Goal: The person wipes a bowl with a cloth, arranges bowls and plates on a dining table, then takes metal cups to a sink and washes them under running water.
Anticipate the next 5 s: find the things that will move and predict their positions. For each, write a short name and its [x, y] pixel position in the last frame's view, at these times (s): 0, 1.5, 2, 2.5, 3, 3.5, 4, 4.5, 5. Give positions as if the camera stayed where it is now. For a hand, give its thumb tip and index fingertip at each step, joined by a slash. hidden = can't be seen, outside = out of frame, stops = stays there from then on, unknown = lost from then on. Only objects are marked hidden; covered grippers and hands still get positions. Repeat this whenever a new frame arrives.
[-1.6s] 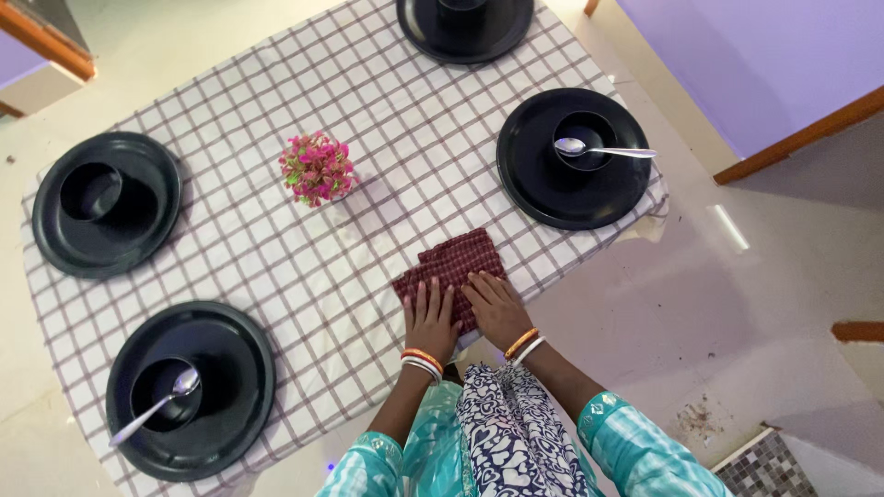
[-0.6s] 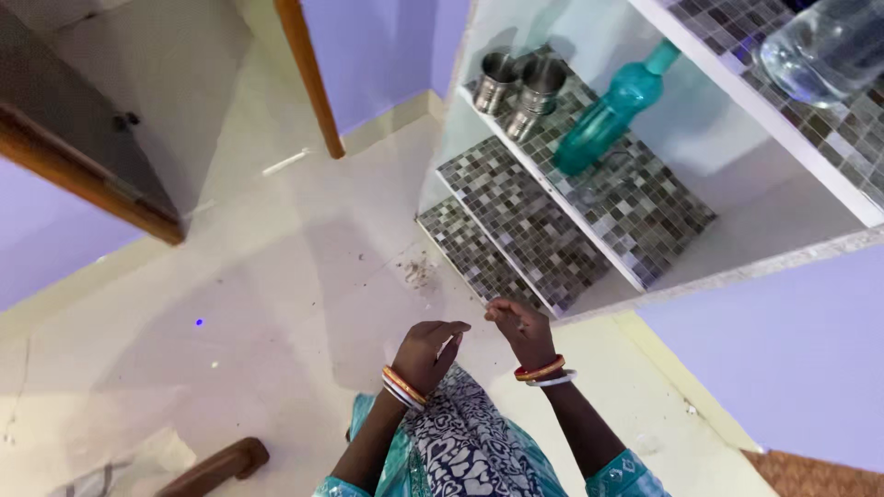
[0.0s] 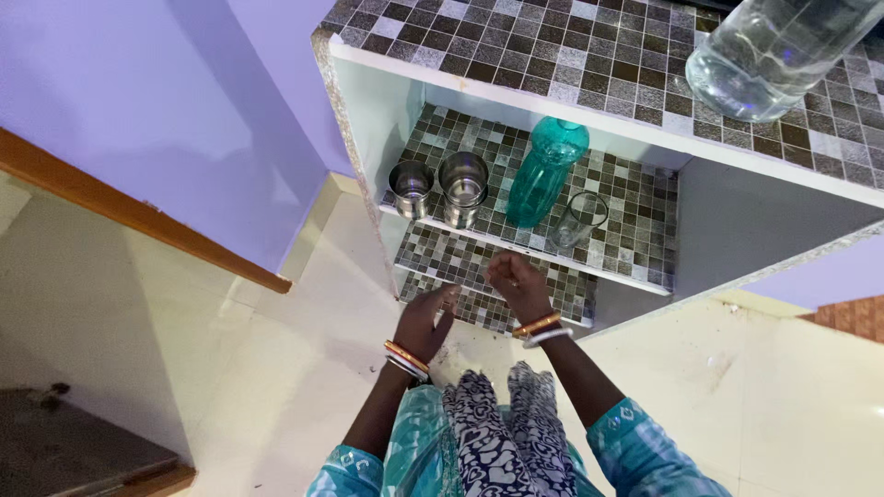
steel cup: [412, 188] [407, 203] [411, 196] [520, 266] outside outside outside outside hidden
steel cup: [461, 206] [458, 196] [446, 229] [526, 325] outside outside outside outside hidden
steel cup: [463, 179] [481, 226] [487, 237] [584, 359] outside outside outside outside hidden
left hand: [455, 309]/[459, 289] [459, 203]/[440, 216] [433, 222]/[437, 221] [528, 306]/[531, 303] outside outside outside outside unknown
right hand: [489, 276]/[489, 268] [475, 252]/[490, 243] [479, 263]/[495, 255] [563, 385]/[590, 378] outside outside outside outside unknown

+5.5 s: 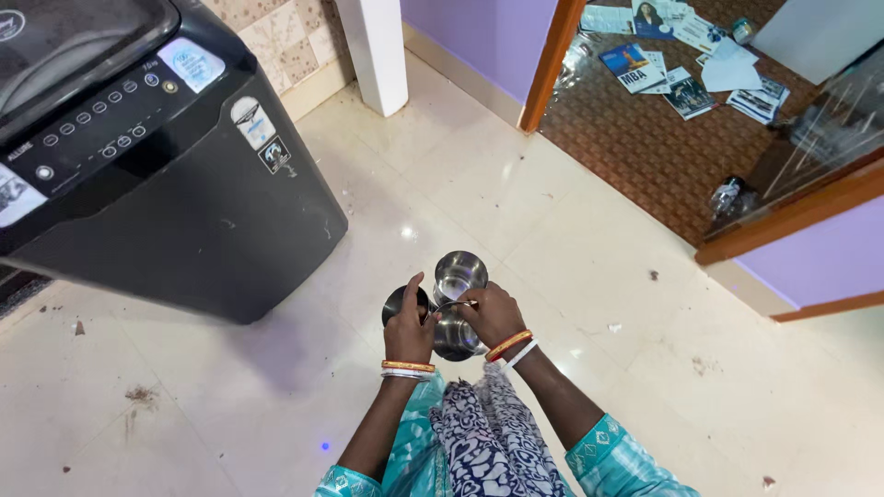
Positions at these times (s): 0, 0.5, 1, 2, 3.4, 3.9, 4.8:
steel cup: [403, 308] [397, 74] outside outside outside outside outside
steel cup: [457, 333] [431, 107] outside outside outside outside outside
steel cup: [460, 277] [439, 60] outside outside outside outside outside
left hand: [439, 317]/[417, 273] [417, 93]/[416, 54] outside outside outside outside outside
right hand: [455, 307]/[460, 302] [432, 86]/[442, 88] outside outside outside outside outside

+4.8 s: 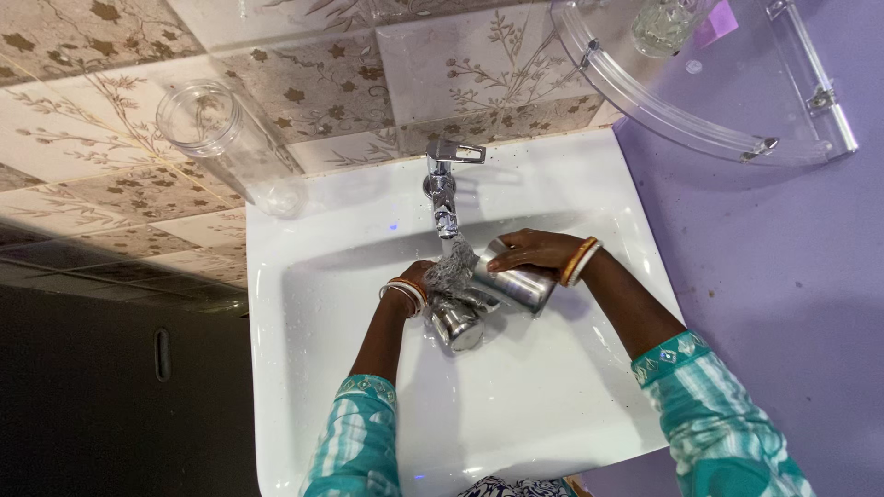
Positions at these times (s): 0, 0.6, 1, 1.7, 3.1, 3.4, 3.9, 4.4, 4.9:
steel cup: [456, 323] [437, 326] [435, 303] [370, 286] [414, 329] [416, 322] [401, 317] [455, 271] [402, 270]
steel cup: [463, 283] [479, 298] [470, 277] [427, 280] [439, 289] [465, 269] [456, 285] [507, 279] [471, 260]
steel cup: [515, 276] [555, 270] [569, 277] [526, 281] [482, 308] [492, 309] [501, 314] [559, 305] [509, 281]
left hand: [436, 279]/[443, 275] [445, 288]/[451, 279] [444, 271]/[447, 256] [410, 285]/[403, 274] [419, 275]/[410, 281] [427, 293]/[421, 278] [397, 305]/[404, 291] [479, 270]/[486, 251] [366, 272]/[360, 273]
right hand: [491, 275]/[502, 272] [547, 249]/[527, 242] [564, 254]/[543, 247] [527, 265]/[509, 251] [467, 296]/[457, 289] [477, 283]/[468, 278] [485, 275]/[476, 273] [539, 270]/[520, 267] [510, 265]/[492, 263]

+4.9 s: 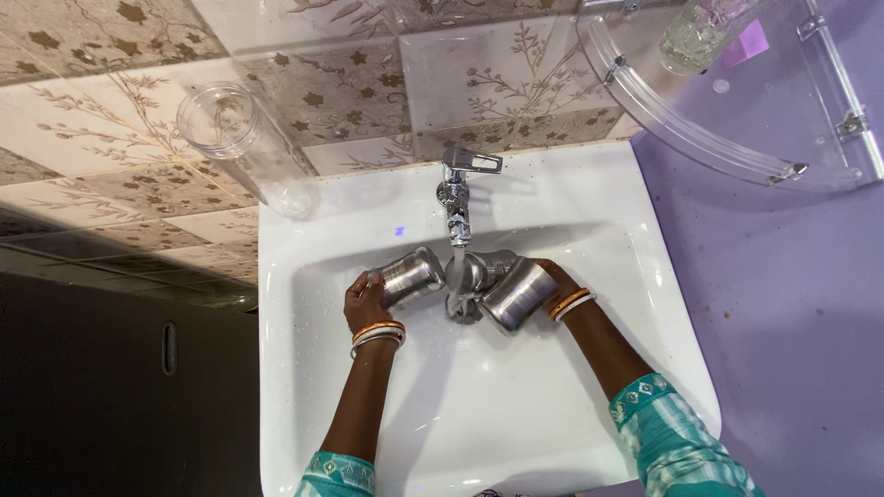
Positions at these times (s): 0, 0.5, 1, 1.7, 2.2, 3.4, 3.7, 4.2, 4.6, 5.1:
steel cup: [410, 277] [400, 303] [473, 283] [376, 325] [363, 349] [424, 378] [426, 358] [431, 326] [381, 298] [427, 307]
steel cup: [481, 271] [448, 272] [533, 269] [445, 317] [408, 317] [457, 349] [443, 353] [424, 372] [422, 340] [450, 362]
steel cup: [518, 294] [488, 301] [577, 301] [490, 326] [450, 317] [511, 349] [500, 358] [492, 326] [457, 283] [478, 310]
left hand: [375, 279]/[368, 278] [364, 305]/[362, 301] [479, 289]/[493, 284] [367, 315]/[377, 294] [360, 308]/[367, 309] [433, 312]/[439, 321] [427, 312]/[438, 325] [417, 339]/[441, 328] [407, 311]/[418, 294] [447, 330]/[455, 309]
right hand: [520, 278]/[501, 274] [478, 288]/[459, 283] [564, 275]/[548, 265] [464, 305]/[460, 296] [422, 281]/[422, 280] [483, 319]/[459, 315] [470, 339]/[458, 334] [478, 293]/[470, 294] [468, 256]/[471, 252] [464, 280]/[469, 280]

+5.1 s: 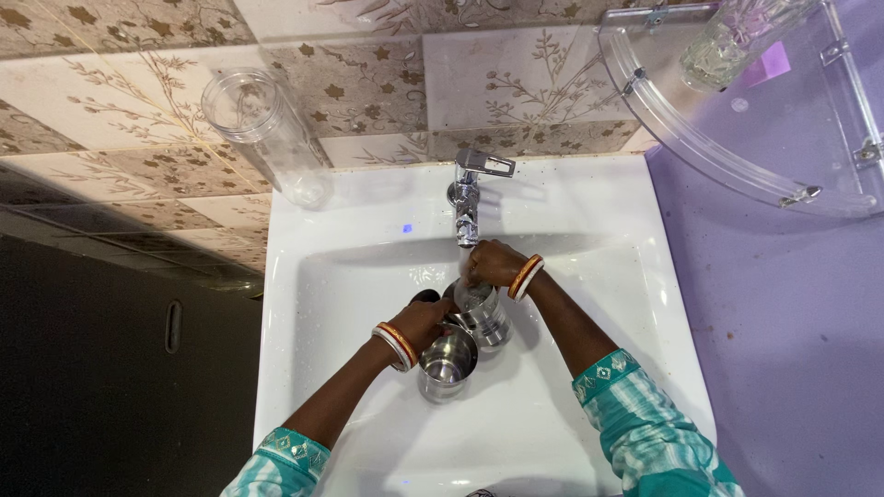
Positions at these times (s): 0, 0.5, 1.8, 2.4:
steel cup: [428, 305] [487, 341] [452, 278] [453, 269]
steel cup: [447, 362] [431, 349] [416, 321] [404, 324]
steel cup: [479, 312] [456, 288] [478, 346] [481, 354]
chrome tap handle: [486, 163] [486, 162] [475, 177] [475, 177]
left hand: [446, 330]/[456, 309] [458, 339]/[462, 332] [441, 320]/[449, 311] [423, 310]/[435, 298]
right hand: [468, 282]/[473, 282] [511, 183]/[513, 150] [485, 313]/[475, 264] [492, 356]/[493, 288]

